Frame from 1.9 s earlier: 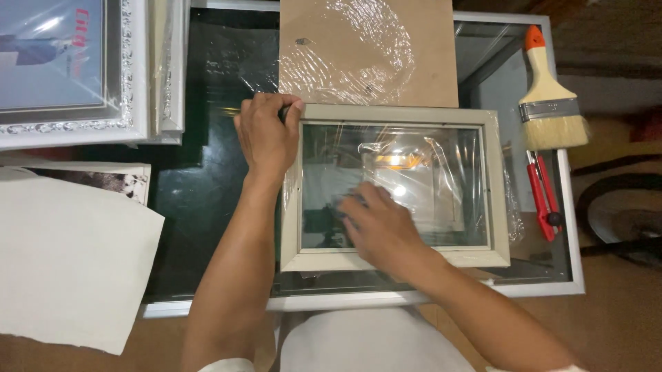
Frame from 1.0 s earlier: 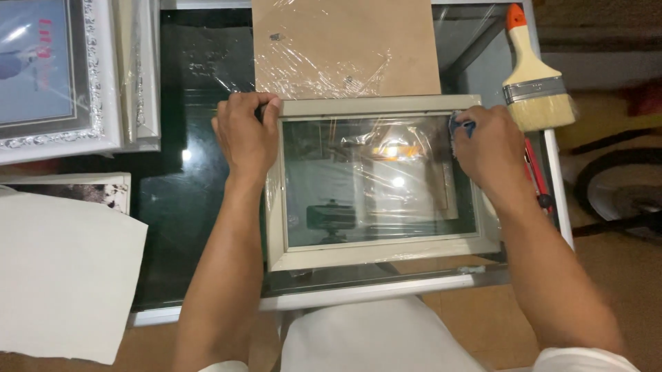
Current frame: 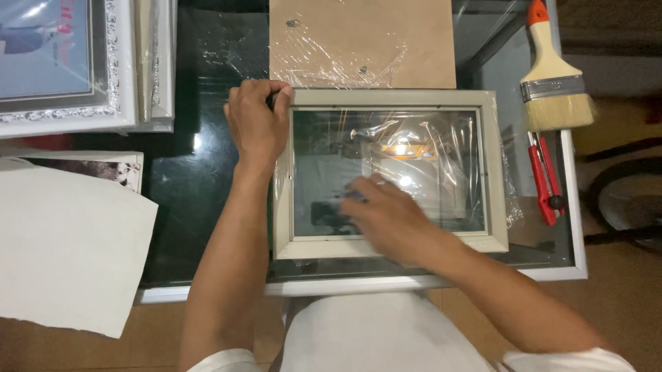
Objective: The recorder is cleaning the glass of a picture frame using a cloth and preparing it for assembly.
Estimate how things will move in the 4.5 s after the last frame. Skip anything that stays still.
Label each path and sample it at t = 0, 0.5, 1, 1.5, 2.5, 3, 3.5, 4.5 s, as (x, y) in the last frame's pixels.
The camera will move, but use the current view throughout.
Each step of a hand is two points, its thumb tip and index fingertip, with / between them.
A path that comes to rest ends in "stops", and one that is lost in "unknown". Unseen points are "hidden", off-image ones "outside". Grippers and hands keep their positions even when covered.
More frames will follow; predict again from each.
small blue cloth: (354, 197) (315, 139) (463, 125) (298, 121) (424, 132) (475, 216) (305, 197) (443, 142)
right hand: (356, 215)/(341, 211) (314, 146)/(313, 128) (461, 134)/(468, 124) (302, 126)/(301, 120) (426, 134)/(420, 127) (479, 226)/(469, 218) (311, 208)/(301, 208) (443, 146)/(447, 141)

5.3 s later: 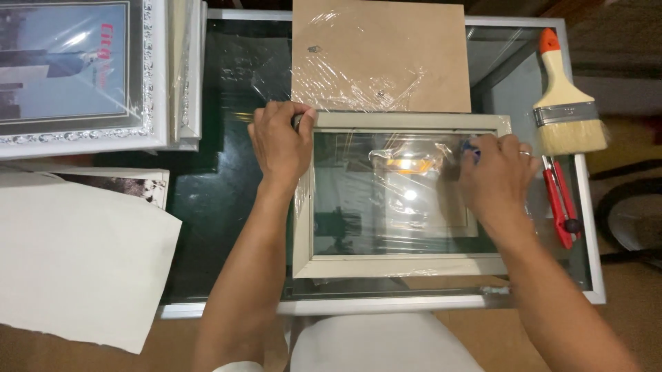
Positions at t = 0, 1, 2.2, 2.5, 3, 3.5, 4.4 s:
small blue cloth: (471, 152) (359, 146) (465, 155) (344, 142) (439, 171) (456, 207) (477, 175)
right hand: (469, 156)/(475, 149) (352, 154)/(356, 150) (463, 161)/(471, 153) (332, 155)/(337, 147) (432, 178)/(441, 172) (453, 217)/(456, 205) (479, 185)/(483, 173)

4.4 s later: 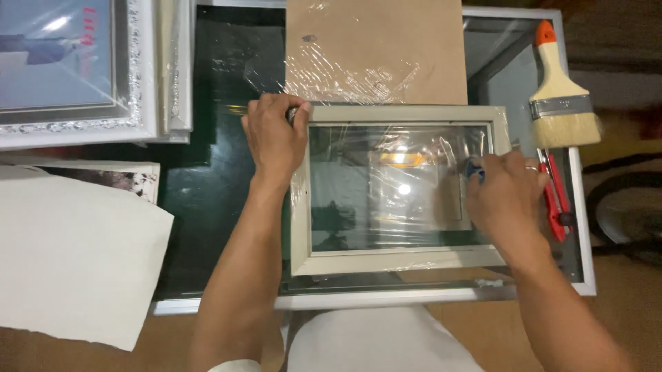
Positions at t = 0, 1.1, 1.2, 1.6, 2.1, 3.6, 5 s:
small blue cloth: (474, 169) (319, 135) (318, 138) (327, 194) (427, 138) (475, 200) (461, 168)
right hand: (476, 179)/(480, 167) (321, 143)/(316, 130) (321, 145)/(315, 137) (336, 204)/(328, 195) (439, 149)/(431, 137) (486, 209)/(474, 199) (472, 177)/(458, 169)

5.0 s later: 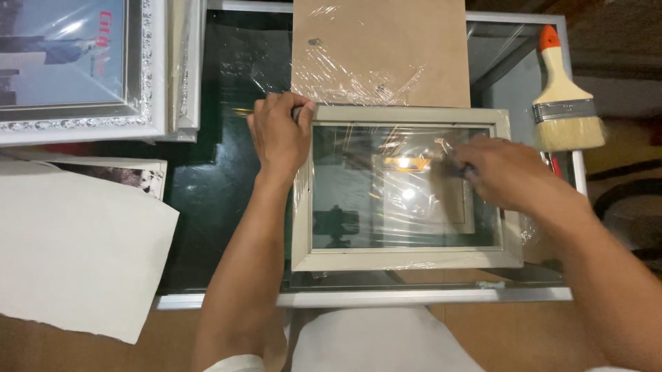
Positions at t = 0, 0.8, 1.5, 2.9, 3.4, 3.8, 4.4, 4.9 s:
small blue cloth: (464, 168) (471, 151) (425, 158) (370, 177) (315, 190) (483, 191) (434, 206) (325, 188)
right hand: (476, 177)/(461, 169) (476, 156)/(465, 153) (432, 166)/(421, 157) (386, 185)/(368, 177) (337, 196)/(310, 186) (489, 197)/(480, 194) (442, 212)/(429, 200) (335, 194)/(319, 182)

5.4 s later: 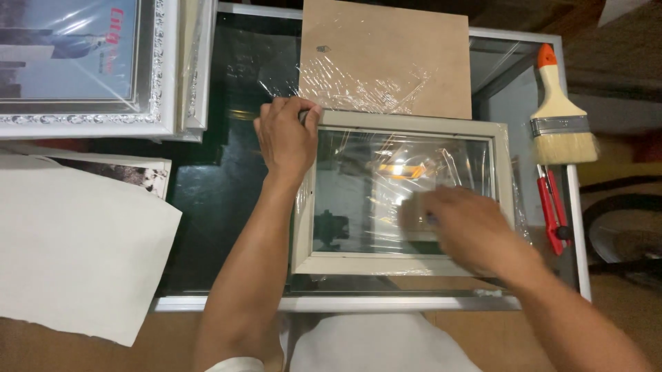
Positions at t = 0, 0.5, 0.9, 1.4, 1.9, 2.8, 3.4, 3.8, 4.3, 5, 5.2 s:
small blue cloth: (429, 218) (463, 232) (464, 225) (466, 215) (471, 208) (481, 194) (435, 187) (448, 178) (466, 165) (474, 167) (475, 170)
right hand: (441, 222)/(424, 211) (476, 240)/(459, 226) (362, 235)/(339, 216) (483, 222)/(458, 204) (405, 205)/(382, 193) (489, 207)/(480, 197) (446, 193)/(428, 181) (376, 176)/(358, 162) (482, 168)/(470, 165) (487, 172)/(479, 168) (383, 163)/(371, 162)

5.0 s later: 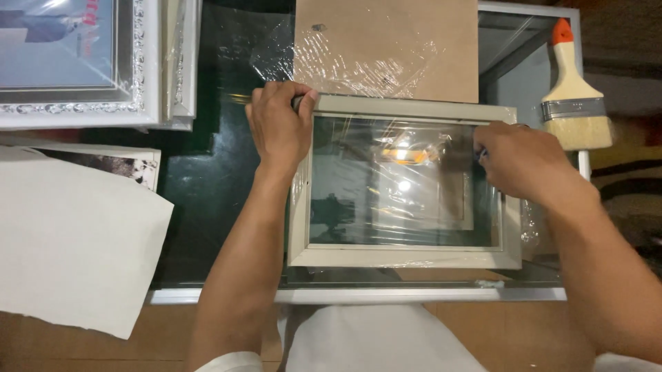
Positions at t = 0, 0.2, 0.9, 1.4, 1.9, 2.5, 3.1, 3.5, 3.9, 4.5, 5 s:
small blue cloth: (482, 154) (482, 158) (483, 171) (484, 180) (357, 193) hidden hidden (479, 229) (477, 223) (473, 215) (471, 207)
right hand: (495, 159)/(487, 155) (386, 151)/(374, 150) (405, 183)/(386, 168) (491, 193)/(485, 181) (375, 197)/(357, 188) (335, 200)/(316, 196) (356, 213)/(335, 201) (498, 229)/(477, 226) (350, 237)/(326, 227) (381, 223)/(358, 214) (490, 212)/(456, 191)

